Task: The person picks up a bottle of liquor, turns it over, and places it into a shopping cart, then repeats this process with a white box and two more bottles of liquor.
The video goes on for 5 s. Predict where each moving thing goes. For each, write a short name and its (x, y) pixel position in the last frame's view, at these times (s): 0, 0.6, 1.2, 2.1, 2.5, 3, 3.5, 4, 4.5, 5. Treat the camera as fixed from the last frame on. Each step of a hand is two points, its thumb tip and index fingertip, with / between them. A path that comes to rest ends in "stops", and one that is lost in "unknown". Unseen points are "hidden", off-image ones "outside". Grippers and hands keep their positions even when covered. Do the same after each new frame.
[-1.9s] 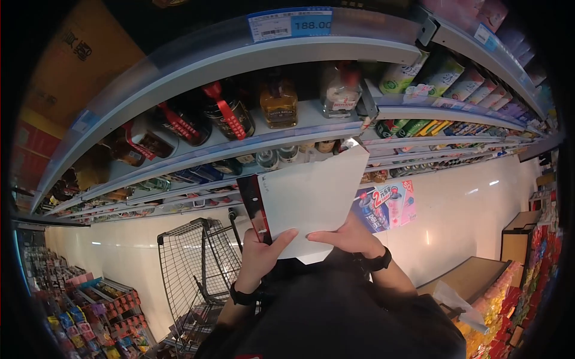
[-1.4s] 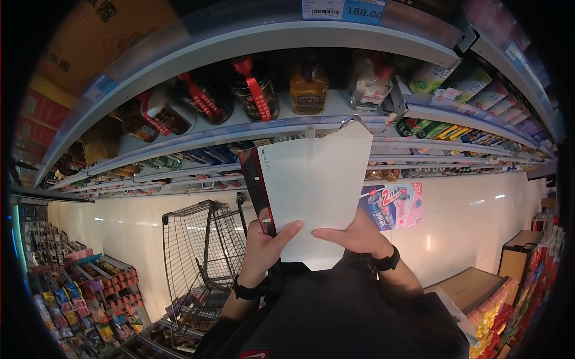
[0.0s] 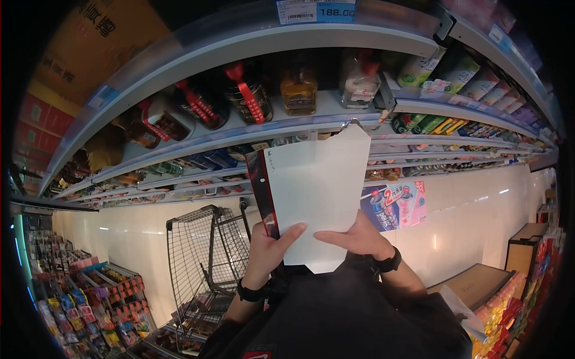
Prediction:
white flattened box with clipped pen: (312, 196) (316, 192) (314, 193) (316, 193) (315, 192) (311, 191) (278, 184) (252, 194) stops
amber Chivas Regal whisky bottle: (298, 90) (298, 90) (298, 90) (298, 90) (298, 90) (298, 90) (298, 90) (298, 88) (294, 88) (286, 89)
left hand: (301, 225)/(301, 217) (309, 220)/(309, 215) (308, 220)/(307, 216) (309, 218)/(308, 214) (307, 218)/(307, 214) (303, 214)/(302, 212) (274, 209)/(273, 205) (250, 220)/(246, 212) stops
right hand: (320, 236)/(315, 213) (327, 232)/(322, 209) (325, 231)/(319, 207) (327, 228)/(321, 207) (325, 227)/(319, 208) (321, 225)/(316, 206) (332, 198)/(325, 190) (308, 100)/(316, 66) (298, 102)/(302, 64) (288, 101)/(291, 66)

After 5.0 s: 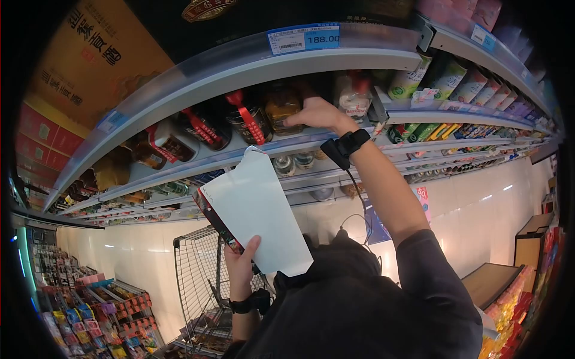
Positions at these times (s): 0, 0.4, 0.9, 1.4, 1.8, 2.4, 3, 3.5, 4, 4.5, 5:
white flattened box with clipped pen: (256, 213) (270, 208) (321, 202) (343, 196) (358, 194) (331, 214) (272, 236) (296, 228) (290, 222) (304, 207) (303, 208)
left hand: (257, 237)/(251, 229) (267, 233)/(263, 225) (310, 222)/(309, 218) (338, 215)/(335, 210) (358, 215)/(353, 211) (342, 240)/(334, 233) (275, 268)/(264, 256) (303, 265)/(299, 255) (281, 256)/(271, 244) (291, 238)/(285, 232) (303, 237)/(297, 231)
right hand: (285, 122)/(287, 88) (308, 143)/(314, 111) (328, 243)/(322, 226) (356, 229)/(350, 214) (377, 226)/(366, 207) (351, 248)/(339, 231) (288, 269)/(286, 256) (308, 250)/(308, 240) (318, 233)/(319, 226) (337, 202)/(337, 192) (318, 192)/(308, 186)

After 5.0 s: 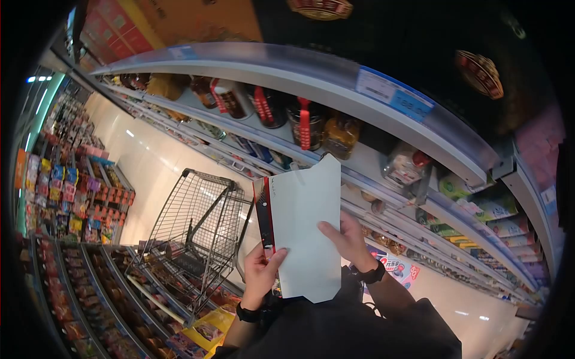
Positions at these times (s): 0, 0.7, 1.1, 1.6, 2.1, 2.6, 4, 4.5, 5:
white flattened box with clipped pen: (301, 229) (142, 232) (124, 222) (121, 200) (122, 207) (154, 206) (119, 208) (114, 215) (116, 216)
left hand: (284, 251)/(283, 243) (149, 251)/(148, 246) (137, 241)/(136, 237) (135, 223)/(134, 221) (135, 224)/(135, 224) (165, 220)/(166, 219) (145, 234)/(140, 227) (139, 241)/(135, 232) (140, 241)/(135, 231)
right hand: (321, 225)/(317, 214) (172, 249)/(172, 239) (152, 232)/(153, 228) (132, 174)/(130, 181) (129, 203)/(127, 207) (172, 206)/(175, 205) (131, 193)/(129, 185) (131, 198)/(124, 190) (134, 199)/(128, 192)

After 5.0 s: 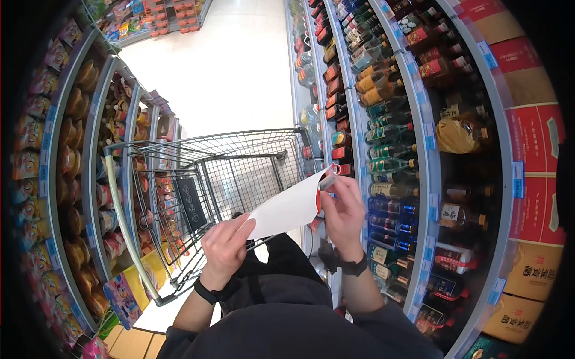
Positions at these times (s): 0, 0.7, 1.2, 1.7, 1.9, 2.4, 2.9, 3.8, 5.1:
white flattened box with clipped pen: (286, 209) (281, 209) (278, 210) (273, 217) (268, 212) (274, 196) (267, 179) (282, 195) (282, 195)
left hand: (239, 234)/(251, 221) (234, 230)/(244, 217) (228, 227)/(237, 217) (228, 242)/(245, 226) (227, 237)/(239, 222) (260, 202)/(253, 187) (247, 223)/(237, 209) (318, 284)/(322, 277) (412, 352)/(421, 348)
right hand: (320, 195)/(328, 172) (323, 199)/(330, 179) (318, 204)/(318, 177) (307, 200)/(318, 179) (298, 203)/(308, 174) (294, 200)/(291, 191) (280, 179)/(285, 175) (372, 312)/(377, 306) outside

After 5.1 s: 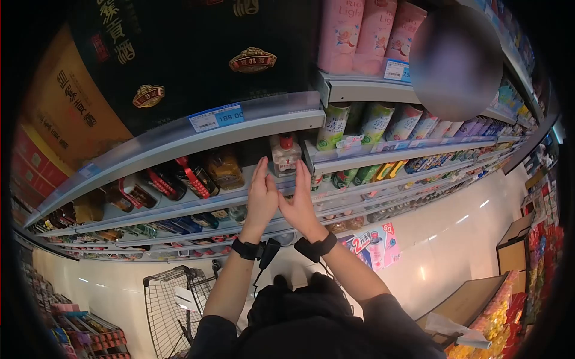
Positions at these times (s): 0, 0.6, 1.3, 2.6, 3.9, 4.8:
clear Beefeater gin bottle with red cap: (286, 156) (285, 163) (287, 193) (284, 226) (289, 229) (290, 221)
left hand: (270, 176)/(265, 159) (281, 168)/(271, 153) (289, 206)/(269, 191) (278, 227)/(276, 213) (271, 231)/(272, 217) (288, 234)/(273, 216)
right hand: (280, 192)/(300, 161) (285, 187)/(304, 158) (313, 213)/(321, 179) (307, 239)/(300, 222) (322, 221)/(289, 240) (312, 251)/(311, 220)

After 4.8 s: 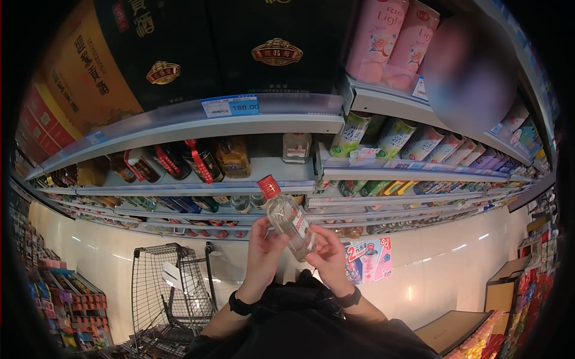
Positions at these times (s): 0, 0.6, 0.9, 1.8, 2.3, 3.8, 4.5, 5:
clear Beefeater gin bottle with red cap: (289, 223) (288, 223) (293, 224) (289, 230) (290, 229) (315, 243) (151, 330) (138, 345)
left hand: (284, 236)/(273, 215) (277, 236)/(273, 216) (280, 234)/(278, 214) (274, 241)/(270, 215) (278, 242)/(270, 214) (311, 256)/(295, 234) (152, 339)/(147, 327) (140, 352)/(137, 348)
right hand: (305, 257)/(310, 226) (309, 237)/(314, 211) (306, 235)/(307, 213) (306, 239)/(305, 214) (316, 237)/(306, 223) (339, 258)/(332, 234) (164, 334)/(148, 316) (143, 347)/(131, 333)

